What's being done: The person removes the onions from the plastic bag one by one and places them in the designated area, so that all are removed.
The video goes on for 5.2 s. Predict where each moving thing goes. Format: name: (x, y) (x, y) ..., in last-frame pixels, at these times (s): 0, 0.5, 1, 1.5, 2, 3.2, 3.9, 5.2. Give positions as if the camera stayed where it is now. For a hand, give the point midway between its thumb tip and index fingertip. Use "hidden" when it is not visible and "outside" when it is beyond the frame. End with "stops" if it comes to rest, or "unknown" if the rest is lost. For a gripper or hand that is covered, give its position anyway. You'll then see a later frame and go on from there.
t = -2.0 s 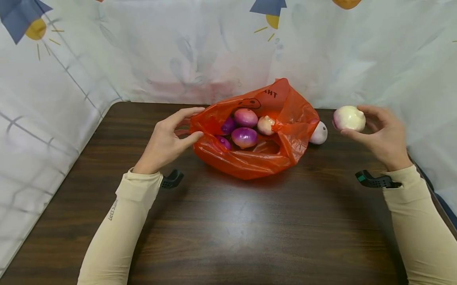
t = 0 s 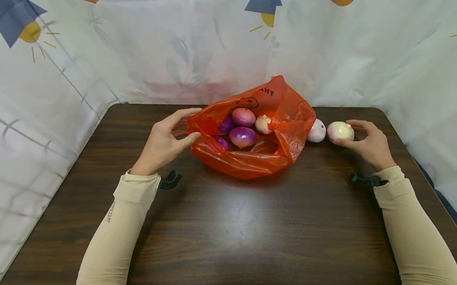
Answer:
right hand: (338, 131) (338, 132) (339, 131) (344, 128) (350, 115) (281, 103) (244, 115) (237, 130)

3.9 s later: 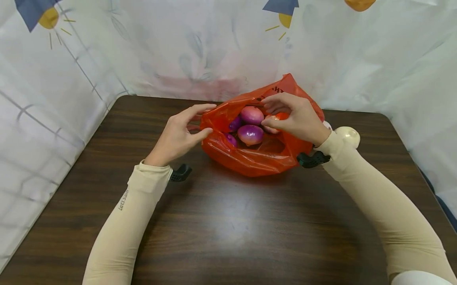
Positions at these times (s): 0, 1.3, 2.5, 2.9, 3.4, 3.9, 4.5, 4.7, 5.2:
purple and white onion: (250, 135) (250, 135) (254, 139) (258, 136) (265, 130) (280, 122) (305, 116) (317, 114) (345, 114)
right hand: (257, 112) (247, 128) (248, 137) (252, 136) (258, 131) (275, 123) (306, 117) (319, 114) (349, 114)

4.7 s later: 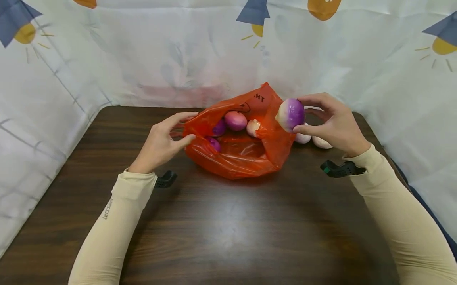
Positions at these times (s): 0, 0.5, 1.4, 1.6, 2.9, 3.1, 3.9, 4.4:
purple and white onion: (291, 115) (316, 114) (343, 119) (348, 120) (354, 131) (355, 133) (350, 138) (350, 139)
right hand: (292, 115) (319, 114) (348, 120) (352, 121) (356, 131) (355, 132) (351, 136) (350, 136)

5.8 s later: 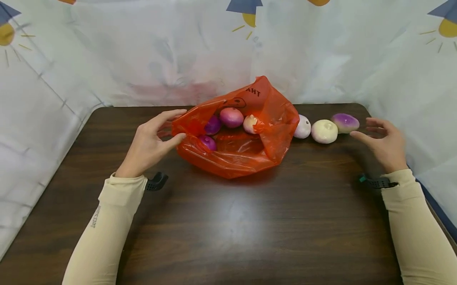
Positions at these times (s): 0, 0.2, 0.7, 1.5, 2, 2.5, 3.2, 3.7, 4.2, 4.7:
right hand: (356, 126) (356, 121) (350, 100) (295, 99) (255, 108) (226, 121) (202, 135) (198, 140) (197, 142) (201, 142)

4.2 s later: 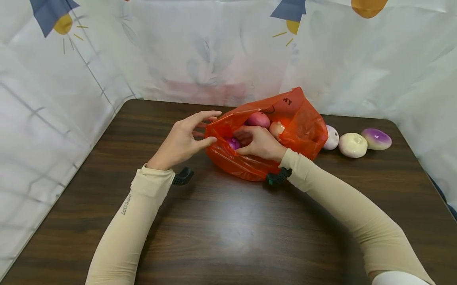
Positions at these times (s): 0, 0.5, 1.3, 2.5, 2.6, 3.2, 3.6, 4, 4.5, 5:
deep purple onion: (233, 145) (235, 145) (235, 146) (245, 141) (246, 141) (260, 138) (272, 136) (288, 135) (316, 133) (333, 137)
right hand: (226, 142) (229, 143) (231, 145) (244, 140) (246, 140) (260, 136) (273, 135) (290, 135) (322, 134) (340, 140)

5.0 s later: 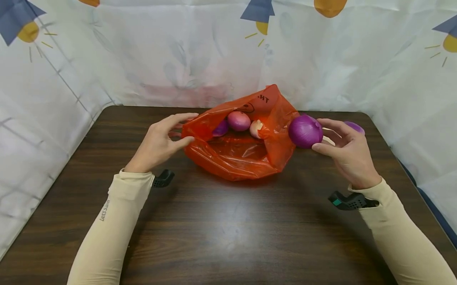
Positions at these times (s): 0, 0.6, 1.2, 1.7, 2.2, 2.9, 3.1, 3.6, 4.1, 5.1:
deep purple onion: (306, 131) (320, 136) (316, 144) (311, 148) (309, 151) (307, 152) (305, 155) stops
right hand: (312, 134) (326, 138) (319, 144) (313, 148) (312, 151) (312, 151) (312, 150) (311, 151) (318, 146) (271, 123)

